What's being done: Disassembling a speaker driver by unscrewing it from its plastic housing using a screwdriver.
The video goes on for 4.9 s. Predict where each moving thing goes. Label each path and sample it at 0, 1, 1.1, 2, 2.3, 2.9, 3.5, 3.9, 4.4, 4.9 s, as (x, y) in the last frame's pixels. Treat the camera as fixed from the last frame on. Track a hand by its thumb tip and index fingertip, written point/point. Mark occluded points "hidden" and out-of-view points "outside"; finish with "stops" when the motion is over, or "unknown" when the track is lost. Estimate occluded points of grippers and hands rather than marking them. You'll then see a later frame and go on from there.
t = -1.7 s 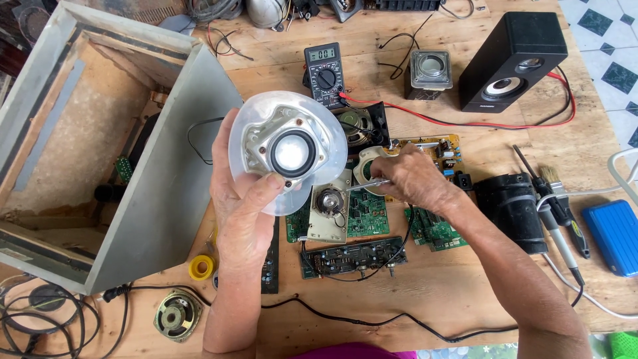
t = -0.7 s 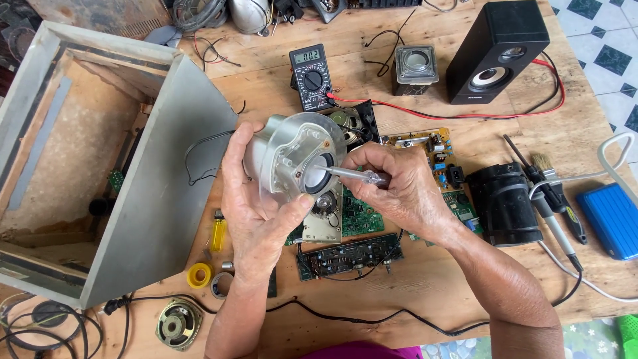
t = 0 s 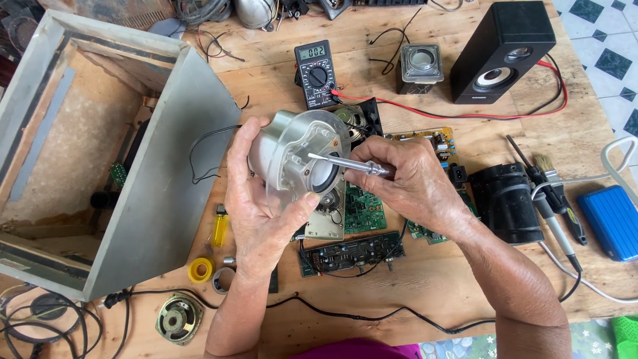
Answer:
small speaker in clear plastic housing: (302, 160) (292, 144) (291, 144) (270, 206) (284, 210) (290, 209) (290, 209) (288, 206) (285, 208) (286, 211)
clear-handled screwdriver with brass cap: (355, 166) (394, 105) (401, 96) (388, 215) (390, 232) (373, 227) (362, 228) (355, 245) (345, 215) (349, 199)
left hand: (313, 195)/(255, 124) (279, 168)/(252, 116) (279, 169)/(251, 115) (253, 228)/(243, 164) (265, 230)/(254, 169) (272, 229)/(254, 165) (275, 233)/(254, 171) (277, 227)/(249, 172) (281, 230)/(242, 175) (281, 234)/(246, 178)
right hand: (348, 175)/(354, 174) (413, 137)/(417, 123) (423, 132)/(420, 129) (401, 230)/(391, 209) (394, 240)/(398, 221) (374, 235)/(372, 211) (356, 239)/(351, 213) (342, 259)/(331, 242) (339, 229)/(341, 203) (326, 207)/(349, 169)

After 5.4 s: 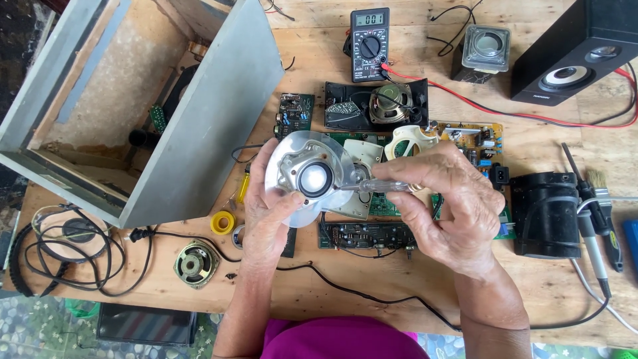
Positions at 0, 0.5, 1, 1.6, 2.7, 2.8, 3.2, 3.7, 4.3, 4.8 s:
clear-handled screwdriver with brass cap: (378, 185) (375, 187) (368, 196) (392, 190) (378, 189) (378, 188) (375, 200) (368, 203) (367, 196) (367, 196)
left hand: (299, 197)/(274, 141) (302, 200)/(276, 143) (304, 202)/(282, 144) (297, 197)/(280, 141) (296, 198)/(276, 143) (296, 197)/(275, 144) (300, 200)/(277, 146) (301, 197)/(279, 147) (299, 195)/(280, 148) (304, 198)/(286, 150)
right hand: (388, 187)/(394, 168) (392, 194)/(384, 171) (374, 191)/(380, 189) (424, 189)/(435, 175) (390, 207)/(400, 171) (395, 204)/(393, 170) (374, 205)/(392, 187) (373, 220)/(375, 193) (372, 218)/(369, 185) (370, 206)/(376, 187)

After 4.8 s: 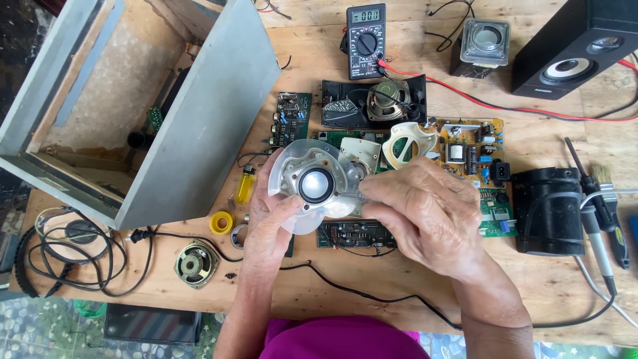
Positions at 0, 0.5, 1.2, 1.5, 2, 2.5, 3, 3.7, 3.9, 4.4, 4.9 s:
small speaker in clear plastic housing: (315, 184) (316, 186) (323, 188) (327, 189) (321, 185) (315, 180) (320, 212) (315, 214) (313, 210) (298, 200) (303, 208)
clear-handled screwdriver with brass cap: (359, 196) (366, 200) (366, 205) (359, 205) (380, 187) (464, 173) (362, 150) (325, 133) (317, 130) (300, 122) (333, 108)
left hand: (300, 199)/(282, 151) (300, 199)/(283, 152) (308, 204)/(291, 153) (312, 205)/(298, 155) (306, 196)/(299, 155) (295, 189)/(306, 170) (308, 243)/(301, 160) (300, 221)/(309, 189) (298, 215)/(302, 193) (279, 200)/(287, 183) (287, 214)/(296, 174)
right hand: (362, 207)/(368, 187) (353, 212)/(370, 179) (375, 217)/(357, 189) (361, 212)/(356, 192) (376, 193)/(387, 172) (493, 174)/(497, 131) (341, 155)/(328, 157) (278, 158)/(270, 165) (267, 158)/(252, 162) (277, 131)/(271, 119) (299, 95)/(297, 70)

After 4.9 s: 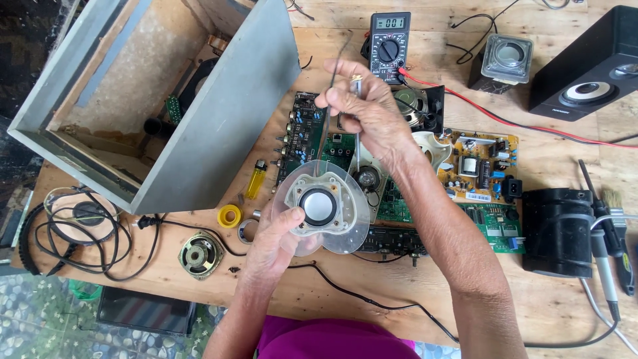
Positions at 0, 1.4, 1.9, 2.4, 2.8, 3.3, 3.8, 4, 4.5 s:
small speaker in clear plastic housing: (319, 206) (330, 244) (324, 235) (327, 259) (324, 252) (350, 160) (350, 10) (341, 27) (342, 34)
clear-handled screwdriver with brass cap: (357, 110) (440, 76) (464, 90) (481, 85) (513, 62) hidden hidden hidden outside
left hand: (304, 210)/(314, 172) (311, 243)/(335, 202) (308, 237)/(322, 192) (316, 274)/(339, 216) (307, 261)/(330, 203) (350, 172)/(335, 116) (354, 9)/(324, 2) (351, 22)/(305, 10) (345, 26)/(312, 26)
right hand: (326, 94)/(325, 69) (405, 39)/(417, 42) (454, 48)/(470, 55) (463, 63)/(460, 69) (476, 59)/(477, 64) outside outside outside outside

